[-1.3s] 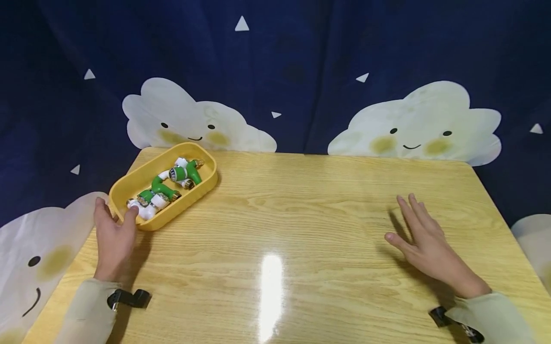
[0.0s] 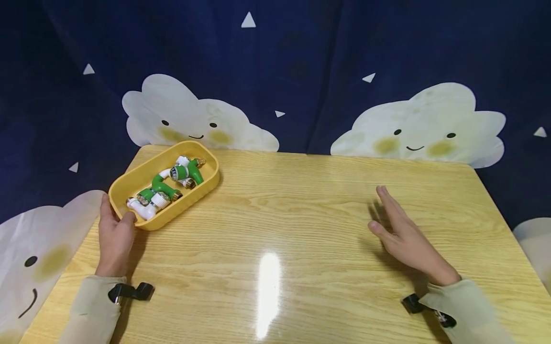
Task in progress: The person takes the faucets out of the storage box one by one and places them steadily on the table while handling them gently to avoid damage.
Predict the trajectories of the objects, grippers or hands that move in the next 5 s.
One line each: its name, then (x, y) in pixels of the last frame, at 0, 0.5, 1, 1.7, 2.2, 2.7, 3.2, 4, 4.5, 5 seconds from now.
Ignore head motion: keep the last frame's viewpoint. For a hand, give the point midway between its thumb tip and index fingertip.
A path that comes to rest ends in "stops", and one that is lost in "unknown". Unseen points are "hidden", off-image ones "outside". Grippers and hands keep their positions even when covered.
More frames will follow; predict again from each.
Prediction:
yellow plastic storage box: (164, 185) (169, 187) (176, 190) (183, 193) (189, 193) (198, 194) (211, 197) (232, 201) (243, 202) (252, 205)
green faucet: (189, 171) (194, 174) (202, 180) (209, 188) (216, 190) (224, 191) (238, 196) (258, 201) (268, 204) (276, 206)
left hand: (118, 203) (121, 201) (128, 198) (136, 194) (142, 191) (152, 190) (167, 190) (189, 190) (198, 190) (207, 193)

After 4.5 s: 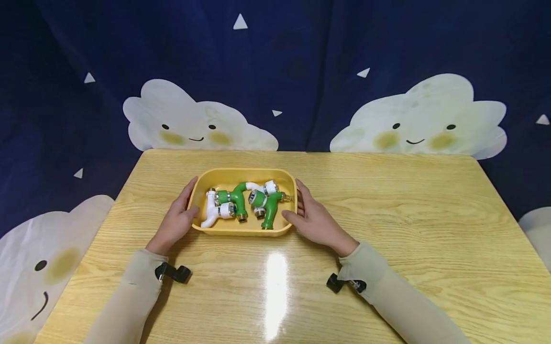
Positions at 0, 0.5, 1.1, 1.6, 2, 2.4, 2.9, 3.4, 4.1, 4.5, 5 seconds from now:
yellow plastic storage box: (244, 202) (253, 204) (264, 206) (270, 209) stops
green faucet: (269, 203) (277, 205) (290, 207) (295, 210) stops
left hand: (199, 192) (208, 194) (219, 196) (225, 199) (225, 202) (225, 202) (225, 199) (225, 198) (226, 191) (232, 189) (233, 193)
right hand: (292, 194) (302, 198) (315, 199) (321, 202) stops

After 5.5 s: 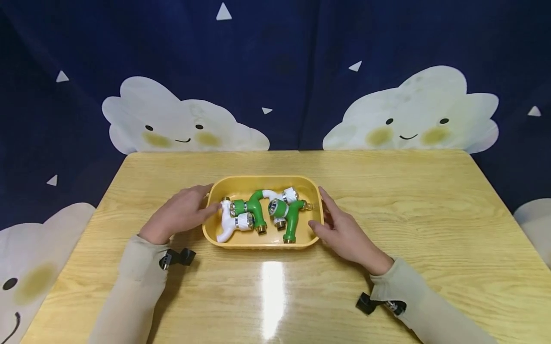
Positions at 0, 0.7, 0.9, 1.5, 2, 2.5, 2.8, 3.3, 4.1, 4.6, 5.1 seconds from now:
left hand: (219, 194) (218, 204) stops
right hand: (317, 205) (317, 204) (318, 204) (317, 204) (317, 204) (317, 204) (317, 204) (317, 203) (319, 199) (323, 194) (322, 191)

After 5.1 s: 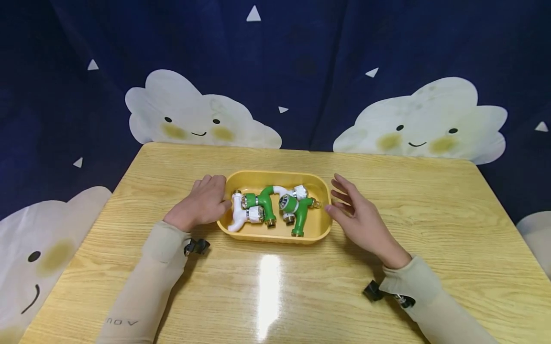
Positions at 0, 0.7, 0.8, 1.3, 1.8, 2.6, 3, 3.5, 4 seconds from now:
right hand: (333, 190) (319, 186) (315, 188) (300, 191) (290, 193) (290, 200) (293, 203) stops

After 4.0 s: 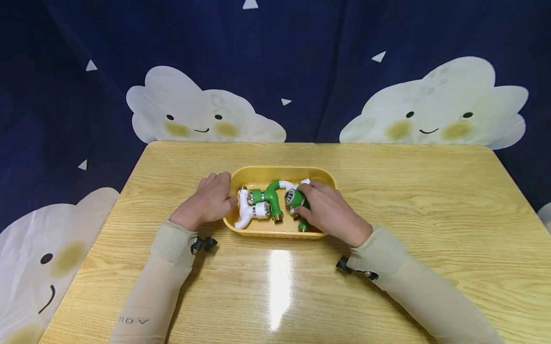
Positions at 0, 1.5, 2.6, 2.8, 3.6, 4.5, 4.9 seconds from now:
green faucet: (304, 202) (304, 203) (304, 200) (305, 200) (306, 199) (318, 192) (325, 187)
right hand: (299, 200) (300, 199) (301, 196) (302, 195) (304, 194) (312, 188) (318, 182)

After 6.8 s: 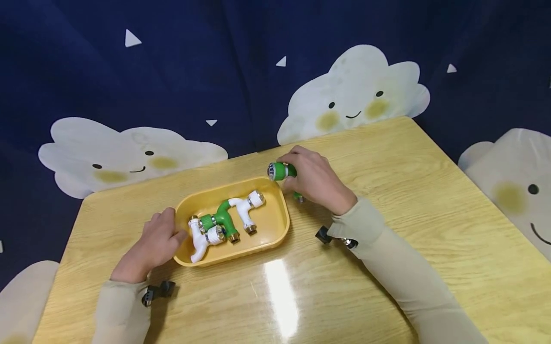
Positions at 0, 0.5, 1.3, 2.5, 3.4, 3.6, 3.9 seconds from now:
green faucet: (289, 172) (294, 169) (300, 166) (299, 178) (298, 190) stops
right hand: (285, 171) (289, 168) (294, 167) (292, 179) (290, 189) stops

